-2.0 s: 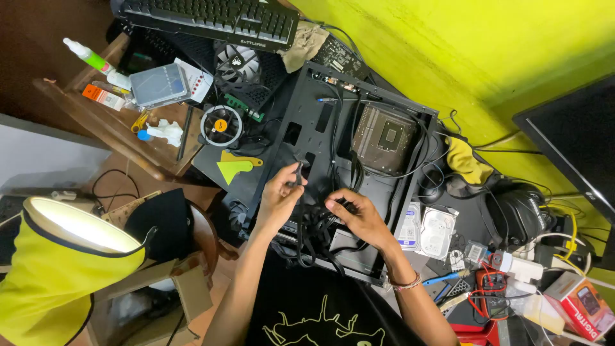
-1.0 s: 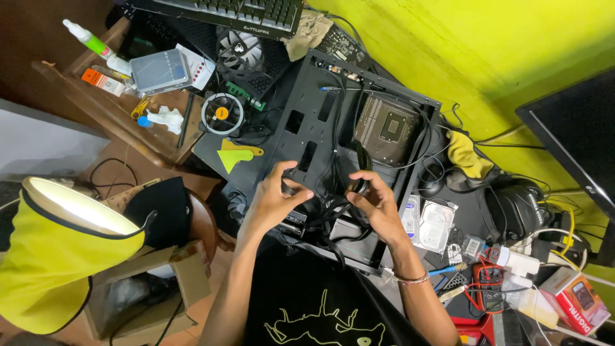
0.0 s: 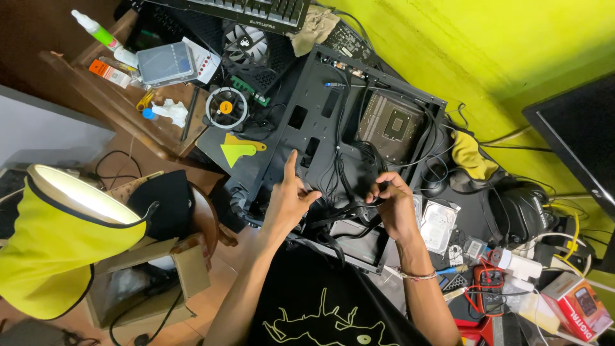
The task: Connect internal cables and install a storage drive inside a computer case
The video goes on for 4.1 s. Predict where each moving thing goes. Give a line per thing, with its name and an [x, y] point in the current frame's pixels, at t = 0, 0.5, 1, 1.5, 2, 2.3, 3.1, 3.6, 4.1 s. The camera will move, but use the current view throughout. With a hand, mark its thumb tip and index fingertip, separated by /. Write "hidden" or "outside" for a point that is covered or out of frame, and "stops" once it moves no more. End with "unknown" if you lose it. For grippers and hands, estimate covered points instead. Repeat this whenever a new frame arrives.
bundle of black power cables: [338, 200] [335, 198] [321, 184] [311, 186] [313, 188] [318, 182] [348, 186] [339, 187] [332, 192]
left hand: [317, 195]/[295, 155] [315, 200]/[302, 156] [317, 213]/[313, 194] [299, 219]/[308, 204] [315, 234]/[312, 211] [322, 219]/[308, 197] [355, 213]/[341, 172] [337, 179]/[314, 157] [323, 184]/[310, 158]
right hand: [380, 195]/[378, 179] [359, 199]/[356, 168] [335, 185]/[337, 154] [337, 213]/[326, 200] [318, 210]/[323, 197] [323, 208]/[326, 200] [357, 162]/[376, 137] [353, 168]/[355, 144] [343, 155]/[344, 140]

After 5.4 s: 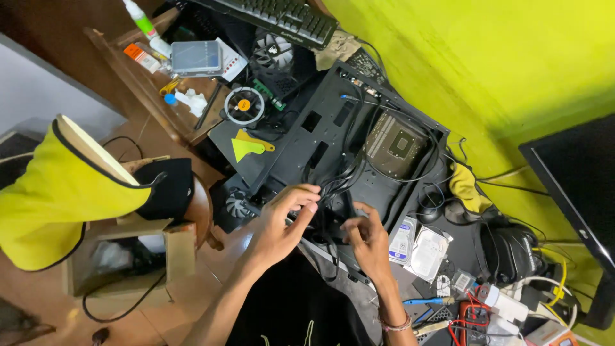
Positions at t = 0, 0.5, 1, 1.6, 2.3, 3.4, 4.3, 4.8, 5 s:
right hand: [353, 226]/[354, 204] [329, 251]/[338, 225] [248, 296]/[263, 272] [232, 341]/[247, 317] [302, 292]/[307, 270] [339, 240]/[345, 220] [334, 237]/[346, 216] [343, 238]/[345, 224] [311, 267]/[334, 241]

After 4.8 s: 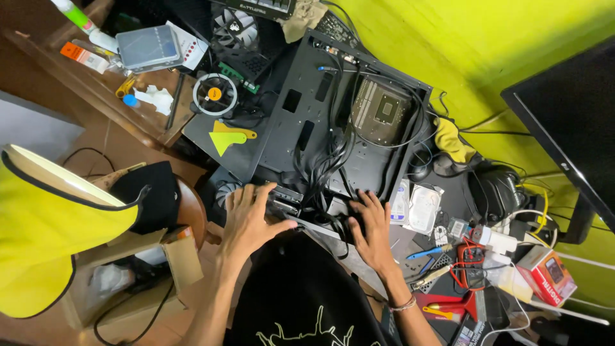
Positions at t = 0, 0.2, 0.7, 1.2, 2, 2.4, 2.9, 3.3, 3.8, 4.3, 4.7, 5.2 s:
black computer case: [341, 142] [341, 142] [341, 142] [341, 142] [330, 144] [328, 144] [324, 149] [332, 162] [342, 172] [365, 186] [391, 186] [395, 175]
left hand: [294, 223]/[272, 186] [289, 233]/[285, 193] [287, 209]/[279, 200] [287, 232]/[286, 196] [396, 218]/[387, 196] [405, 193]/[399, 178] [396, 187]/[393, 190] [405, 212]/[392, 215] [412, 216]/[392, 219] [424, 232]/[404, 233] [419, 218]/[396, 221] [386, 194]/[368, 199]
right hand: [350, 219]/[348, 205] [324, 255]/[342, 225] [353, 217]/[355, 214] [373, 226]/[372, 224] [399, 230]/[394, 227] [404, 215]/[401, 217] [402, 214]/[397, 211] [414, 182]/[394, 187] [411, 192]/[388, 194] [442, 208]/[422, 215] [473, 206]/[453, 224] [467, 202]/[455, 219]

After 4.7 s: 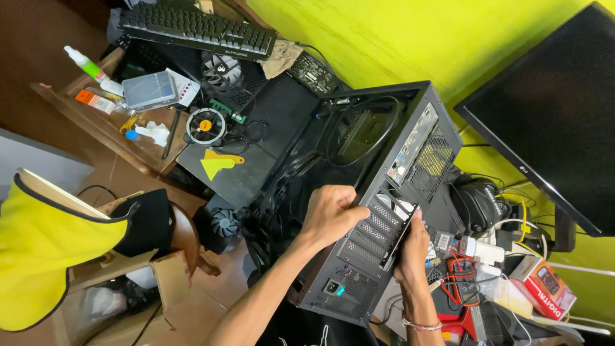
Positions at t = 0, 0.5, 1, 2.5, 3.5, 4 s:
black computer case: [360, 197] [362, 187] [333, 174] [299, 149] [290, 143] [315, 163]
left hand: [362, 212]/[340, 215] [330, 191]/[315, 197] [284, 161]/[276, 171] [296, 151]/[288, 128] [229, 126]/[239, 104] [243, 155]/[259, 133]
right hand: [419, 203]/[405, 221] [412, 199]/[405, 216] [369, 180]/[370, 185] [354, 183]/[363, 184] [338, 166]/[338, 184] [366, 174]/[369, 192]

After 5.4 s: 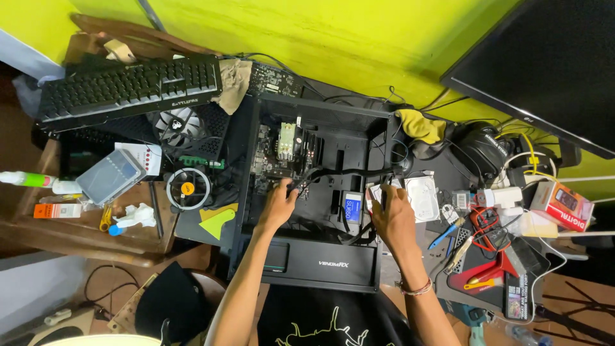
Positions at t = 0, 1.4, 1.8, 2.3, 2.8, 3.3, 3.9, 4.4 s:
thick black motherboard power cable: [351, 173] [351, 173] [351, 173] [350, 165] [337, 161] [334, 163] [340, 165] [334, 165]
thin black connector cables: [302, 183] [301, 178] [317, 182] [313, 182] [308, 178] [312, 179] [319, 181] [319, 181]
left hand: [297, 191]/[293, 183] [290, 183]/[292, 180] [306, 199]/[307, 193] [312, 193]/[304, 186] [306, 191]/[298, 177] [306, 191]/[300, 179] [270, 167]/[268, 158] [268, 161]/[268, 153]
right hand: [377, 205]/[383, 189] [307, 192]/[306, 185] [337, 175]/[346, 174] [341, 157]/[334, 156] [328, 143]/[338, 142] [329, 135]/[329, 140] [325, 130]/[330, 145] [316, 135]/[321, 146]

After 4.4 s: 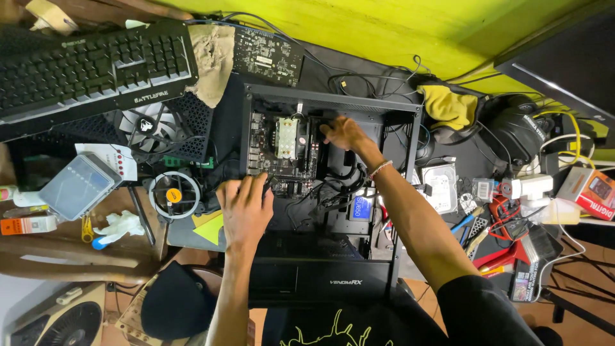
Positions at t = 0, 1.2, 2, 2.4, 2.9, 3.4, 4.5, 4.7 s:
thick black motherboard power cable: [342, 159] [339, 158] [340, 159] [337, 158] [336, 156] [335, 154] [361, 176] [361, 176]
thin black connector cables: [327, 198] [327, 198] [327, 198] [327, 198] [327, 198] [327, 198] [339, 204] [342, 212]
left hand: [265, 185]/[265, 178] [260, 182]/[264, 176] [260, 182]/[264, 176] [262, 184]/[265, 177] [264, 184]/[266, 177] [265, 181]/[267, 175] [324, 217]/[326, 211] [336, 229]/[330, 214]
right hand: [322, 130]/[327, 140] [319, 132]/[324, 144] [317, 152]/[325, 114] [331, 140]/[329, 132] [334, 133]/[333, 134] [334, 135]/[333, 138] [372, 221]/[362, 211] [368, 235]/[362, 218]

